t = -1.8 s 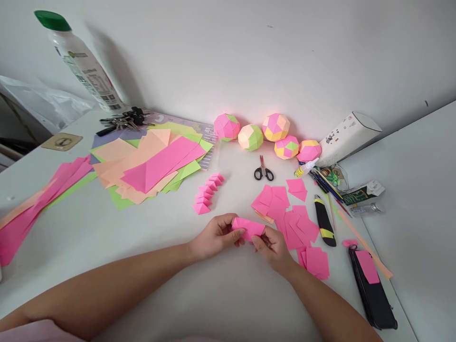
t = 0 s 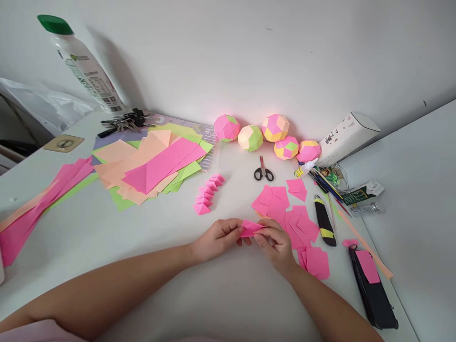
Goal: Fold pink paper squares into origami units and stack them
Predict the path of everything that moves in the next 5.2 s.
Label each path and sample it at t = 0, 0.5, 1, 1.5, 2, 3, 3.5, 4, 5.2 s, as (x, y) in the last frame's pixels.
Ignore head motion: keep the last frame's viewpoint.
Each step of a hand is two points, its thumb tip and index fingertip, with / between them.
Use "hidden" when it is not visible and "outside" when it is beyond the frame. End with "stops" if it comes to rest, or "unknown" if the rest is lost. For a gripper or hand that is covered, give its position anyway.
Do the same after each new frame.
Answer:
left hand: (246, 228)/(255, 236) (248, 234)/(253, 240) (250, 235)/(254, 238) (253, 238)/(253, 243) (254, 240)/(252, 246) (250, 232)/(245, 238) (251, 233)/(245, 239) (251, 234)/(243, 239) (254, 234)/(248, 244)

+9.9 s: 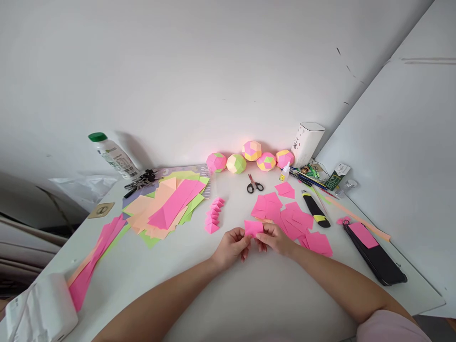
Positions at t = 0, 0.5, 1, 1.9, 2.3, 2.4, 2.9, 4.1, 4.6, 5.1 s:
pink paper square: (253, 229) (253, 228) (250, 224) (253, 238) stops
left hand: (252, 234)/(246, 242) (251, 233)/(241, 235) (248, 231)/(247, 227) (251, 234)/(252, 237) (253, 236)/(250, 236) (253, 236)/(250, 234) (254, 240)/(257, 228) (254, 239)/(261, 238) (255, 240)/(261, 240) (256, 238)/(256, 235)
right hand: (256, 235)/(256, 239) (256, 233)/(259, 238) (262, 231)/(263, 229) (255, 233)/(261, 240) (254, 237)/(263, 242) (254, 237)/(263, 243) (256, 237)/(257, 241) (255, 236)/(254, 233) (255, 236)/(255, 237) (258, 229)/(259, 236)

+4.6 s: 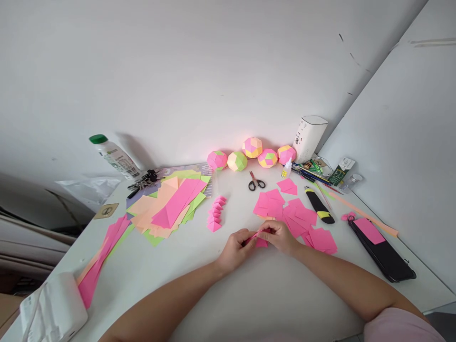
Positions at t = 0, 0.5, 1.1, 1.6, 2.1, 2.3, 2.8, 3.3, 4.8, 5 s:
left hand: (257, 237)/(264, 238) (258, 236)/(258, 233) (258, 236)/(256, 228) (257, 234)/(256, 229) (256, 232)/(254, 231) (256, 232)/(253, 229) (255, 233)/(253, 233) (256, 234)/(253, 230) (248, 226)/(246, 231) (255, 232)/(251, 235)

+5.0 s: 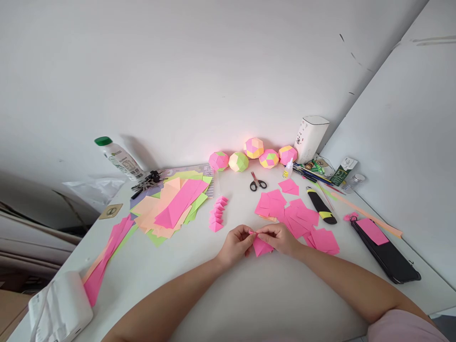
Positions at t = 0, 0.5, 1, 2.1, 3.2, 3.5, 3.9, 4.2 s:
pink paper square: (261, 243) (259, 241) (258, 238) (252, 232) (255, 232) (255, 233) stops
left hand: (256, 232)/(253, 236) (253, 231)/(249, 235) (251, 226)/(250, 231) (247, 224)/(242, 226) (255, 233)/(258, 225) (255, 232)/(261, 229) (256, 234)/(263, 236) (256, 234)/(263, 236)
right hand: (260, 234)/(254, 236) (262, 233)/(265, 237) (261, 230)/(265, 232) (261, 232)/(258, 231) (260, 232)/(264, 235) (261, 231)/(263, 228) (260, 231)/(261, 229) (260, 232)/(259, 228)

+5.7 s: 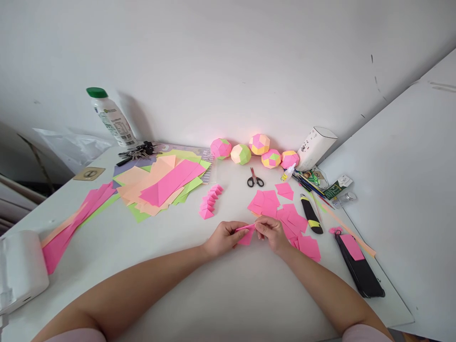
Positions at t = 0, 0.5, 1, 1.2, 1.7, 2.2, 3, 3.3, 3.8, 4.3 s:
left hand: (249, 230)/(254, 232) (249, 231)/(251, 231) (248, 229)/(248, 234) (248, 228)/(247, 235) (247, 229)/(249, 235) (243, 229)/(240, 233) (246, 232)/(241, 235) (245, 228)/(240, 232) (242, 220)/(238, 226) (243, 218)/(245, 221)

